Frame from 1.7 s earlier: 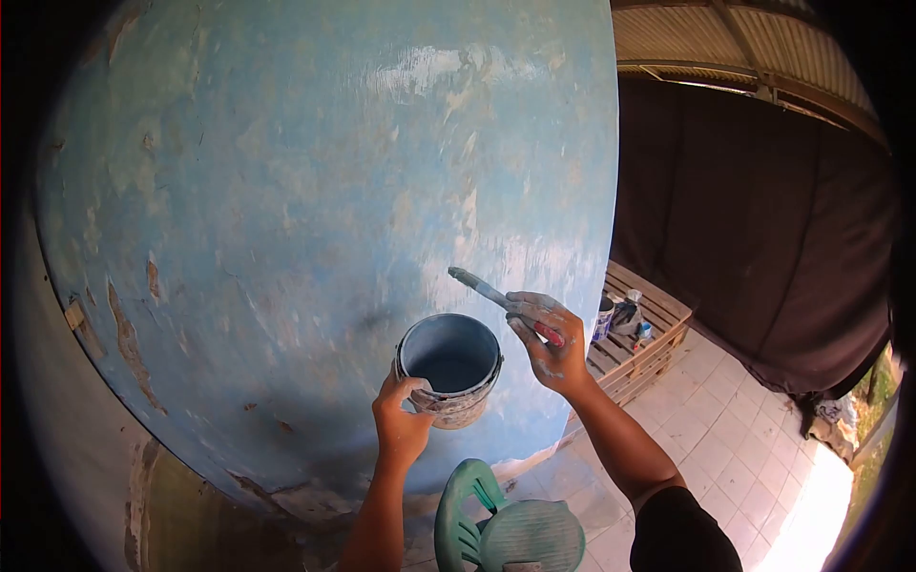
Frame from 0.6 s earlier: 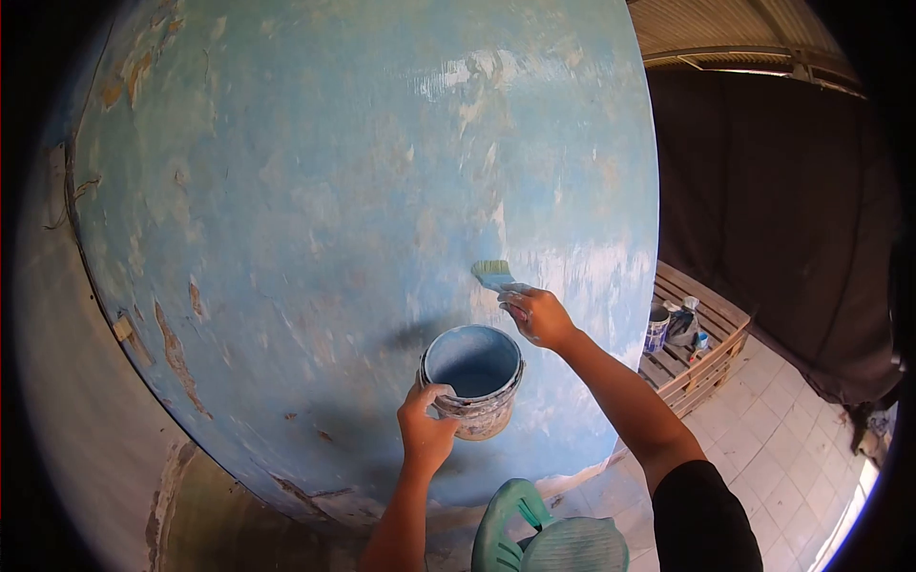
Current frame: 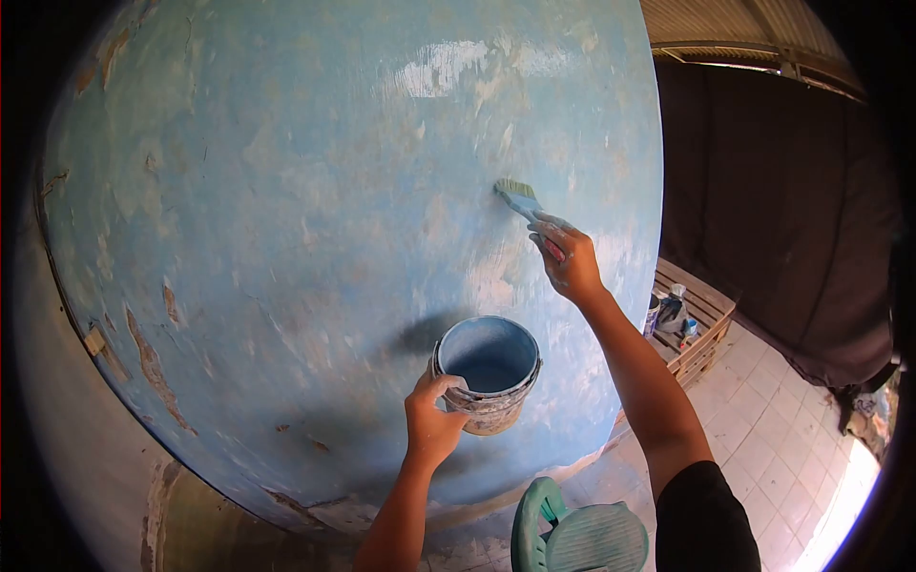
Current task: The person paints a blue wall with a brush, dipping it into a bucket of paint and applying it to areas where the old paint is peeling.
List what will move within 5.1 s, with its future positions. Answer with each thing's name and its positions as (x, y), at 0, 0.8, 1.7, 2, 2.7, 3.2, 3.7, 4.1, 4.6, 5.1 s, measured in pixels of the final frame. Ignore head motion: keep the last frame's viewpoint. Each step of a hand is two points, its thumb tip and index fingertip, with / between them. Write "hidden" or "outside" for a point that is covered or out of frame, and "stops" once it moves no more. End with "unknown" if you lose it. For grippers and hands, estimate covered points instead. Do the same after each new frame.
paint bucket: (487, 372) (470, 364) (481, 355) (482, 369) (469, 393) (464, 387) (444, 406) (416, 421) (363, 439) (365, 440)
paintbrush with red-tipped handle: (528, 212) (521, 265) (541, 210) (517, 295) (513, 317) (504, 325) (487, 355) (479, 334) (417, 372) (418, 389)
left hand: (466, 404)/(460, 384) (451, 398)/(441, 376) (461, 395)/(457, 377) (468, 411)/(462, 393) (456, 434)/(450, 413) (451, 424)/(446, 406) (434, 440)/(425, 424) (404, 453)/(397, 438) (360, 472)/(348, 459) (364, 471)/(351, 461)
right hand: (534, 245)/(530, 231) (526, 295)/(522, 283) (551, 248)/(541, 235) (533, 331)/(519, 320) (521, 340)/(515, 329) (512, 344)/(509, 336) (494, 372)/(494, 366) (488, 349)/(487, 343) (427, 392)/(421, 385) (429, 408)/(422, 400)

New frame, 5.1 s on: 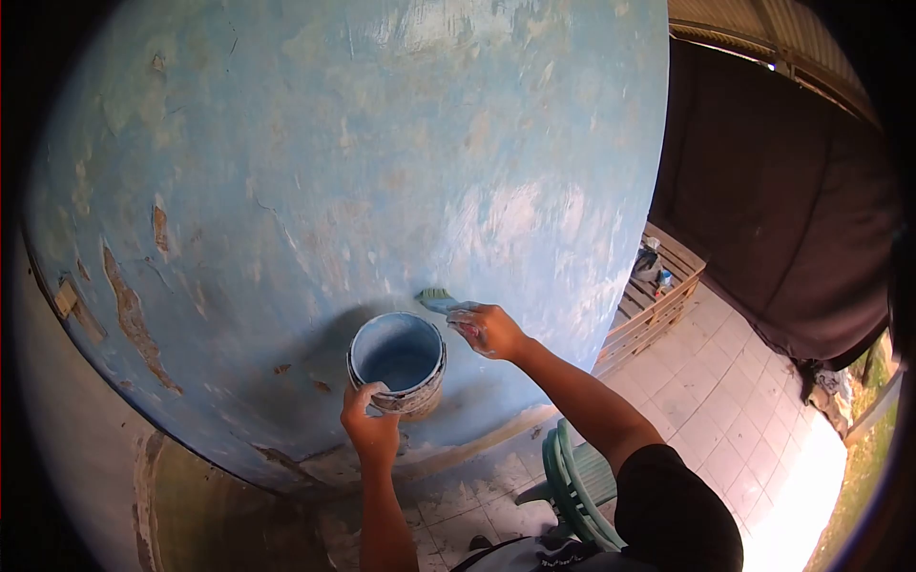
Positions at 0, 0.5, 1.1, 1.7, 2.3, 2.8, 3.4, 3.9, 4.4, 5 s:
paint bucket: (396, 363) (428, 352) (341, 399) (296, 444) (302, 448) (324, 454) (305, 445) (268, 451) (334, 468) (366, 472)
paintbrush with red-tipped handle: (448, 306) (542, 225) (362, 389) (308, 445) (314, 423) (346, 427) (328, 414) (291, 427) (344, 450) (370, 453)
left hand: (396, 400)/(383, 389) (424, 394)/(409, 381) (354, 452)/(341, 444) (315, 490)/(304, 485) (318, 496)/(298, 485) (337, 488)/(329, 478) (317, 488)/(305, 477) (276, 491)/(261, 476) (343, 500)/(329, 489) (375, 490)/(365, 485)
right hand: (459, 326)/(453, 318) (543, 243)/(546, 236) (386, 390)/(371, 376) (332, 459)/(305, 452) (328, 423)/(326, 415) (355, 420)/(352, 414) (341, 411)/(340, 404) (298, 421)/(302, 419) (354, 454)/(352, 449) (381, 464)/(373, 456)

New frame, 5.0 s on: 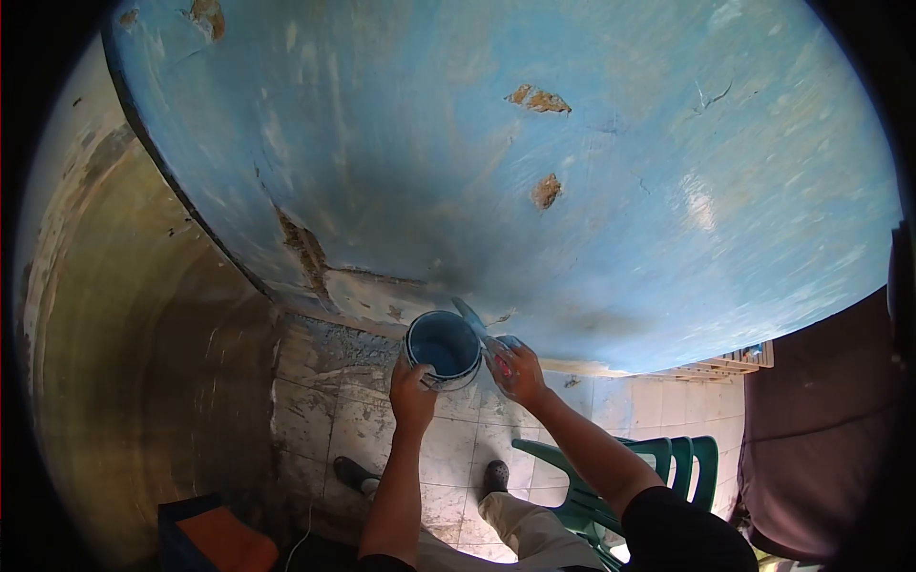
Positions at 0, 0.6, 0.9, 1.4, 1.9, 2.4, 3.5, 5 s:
paint bucket: (442, 349) (428, 345) (434, 346) (416, 350) (407, 363) (377, 380) (211, 359) (196, 257)
paintbrush with red-tipped handle: (481, 333) (472, 315) (466, 327) (444, 295) (495, 244) (415, 243) (129, 360) (225, 5)
left hand: (438, 382)/(429, 369) (424, 375)/(416, 361) (433, 378)/(424, 363) (416, 380)/(403, 368) (410, 395)/(396, 383) (380, 420)/(366, 404) (229, 446)/(196, 424) (183, 301)/(169, 253)
right hand: (488, 358)/(487, 341) (479, 337)/(476, 323) (469, 355)/(466, 338) (451, 323)/(447, 311) (502, 282)/(502, 275) (420, 279)/(416, 257) (136, 376)/(132, 336) (230, 7)/outside

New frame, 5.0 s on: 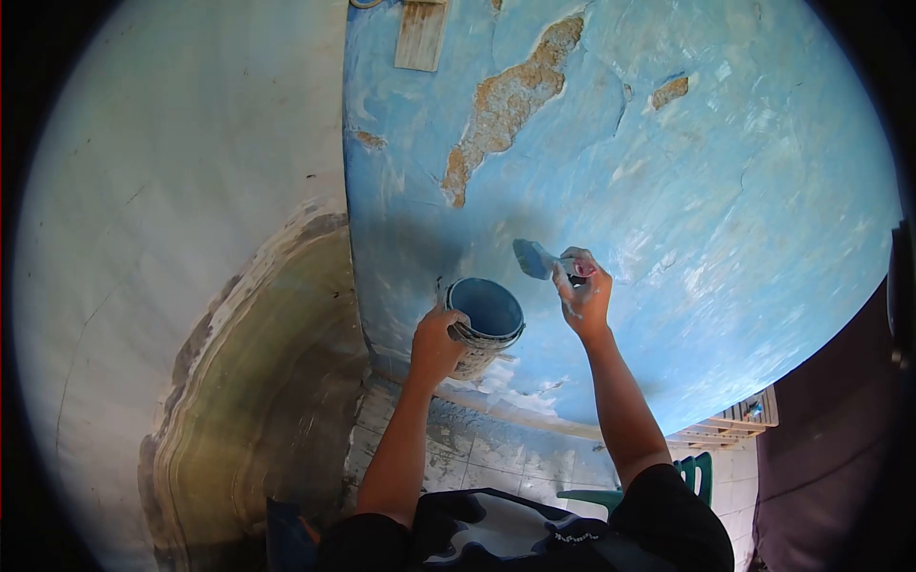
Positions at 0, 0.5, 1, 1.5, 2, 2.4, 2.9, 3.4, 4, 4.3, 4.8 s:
paint bucket: (481, 325) (477, 332) (472, 337) (482, 331) (487, 326) (488, 331) (465, 342) (441, 346) (441, 343) (440, 332) (435, 323)
paintbrush with red-tipped handle: (550, 265) (541, 251) (560, 224) (607, 205) (626, 201) (617, 220) (524, 300) (502, 313) (492, 295) (532, 204) (537, 194)
left hand: (463, 341)/(462, 320) (464, 353)/(460, 331) (458, 360)/(453, 340) (465, 355)/(464, 333) (469, 353)/(468, 329) (471, 356)/(468, 332) (450, 365)/(446, 344) (428, 372)/(423, 352) (427, 369)/(423, 349) (425, 359)/(420, 337) (422, 355)/(417, 332)
right hand: (554, 269)/(563, 263) (548, 259)/(545, 244) (561, 244)/(562, 228) (605, 228)/(605, 212) (630, 223)/(631, 208) (621, 237)/(623, 221) (526, 312)/(522, 304) (503, 327)/(500, 317) (500, 314)/(492, 296) (536, 224)/(537, 208) (540, 214)/(542, 199)

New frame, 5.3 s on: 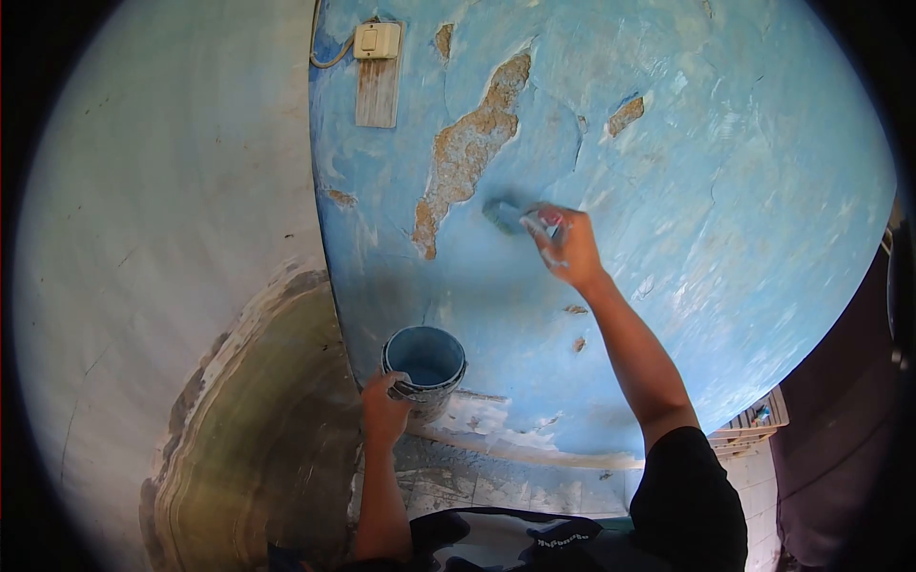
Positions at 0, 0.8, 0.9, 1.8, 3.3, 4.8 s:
paint bucket: (424, 369) (417, 399) (435, 395) (505, 396) (509, 365) (467, 349)
paintbrush with red-tipped handle: (522, 220) (523, 273) (571, 220) (578, 268) (675, 127) (571, 103)
left hand: (411, 402)/(403, 379) (404, 425)/(394, 405) (420, 426)/(412, 406) (495, 428)/(484, 409) (485, 399)/(482, 374) (450, 395)/(445, 373)
right hand: (529, 225)/(530, 214) (530, 294)/(526, 280) (576, 241)/(575, 222) (578, 305)/(574, 291) (681, 141)/(677, 124) (572, 142)/(563, 115)

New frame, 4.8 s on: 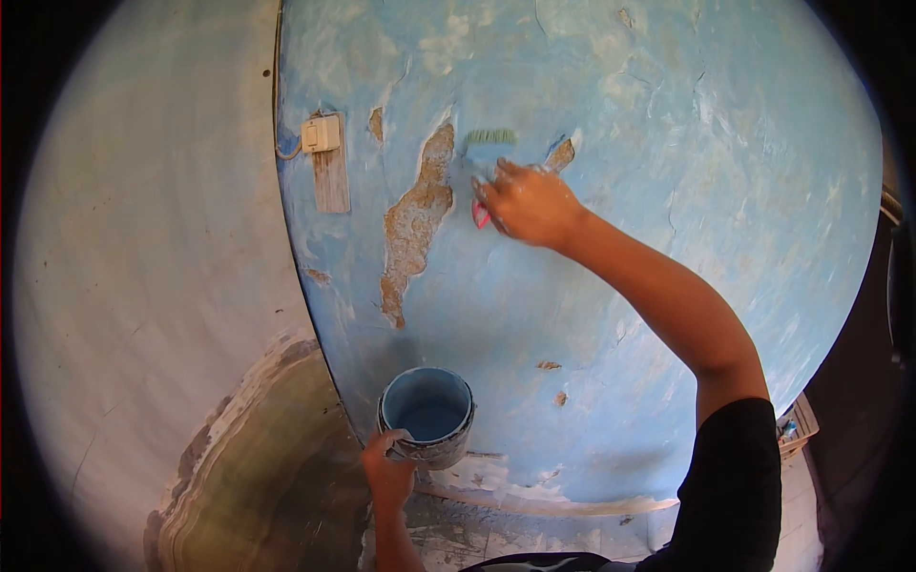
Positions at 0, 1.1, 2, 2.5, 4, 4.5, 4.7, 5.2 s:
paint bucket: (426, 415) (435, 467) (396, 470) (386, 475) (374, 465) (381, 461) (378, 465) (372, 474)
paintbrush with red-tipped handle: (487, 167) (456, 470) (449, 420) (417, 364) (420, 378) (427, 359) (422, 388) (413, 393)
left hand: (413, 456)/(405, 437) (429, 507)/(426, 499) (396, 503)/(385, 490) (383, 509)/(374, 493) (371, 497)/(361, 483) (379, 497)/(368, 481) (376, 499)/(364, 483) (372, 505)/(361, 491)
right hand: (494, 208)/(481, 182) (463, 483)/(458, 473) (467, 421)/(461, 416) (422, 380)/(423, 367) (427, 384)/(422, 379) (430, 371)/(429, 364) (426, 394)/(424, 386) (417, 398)/(418, 392)

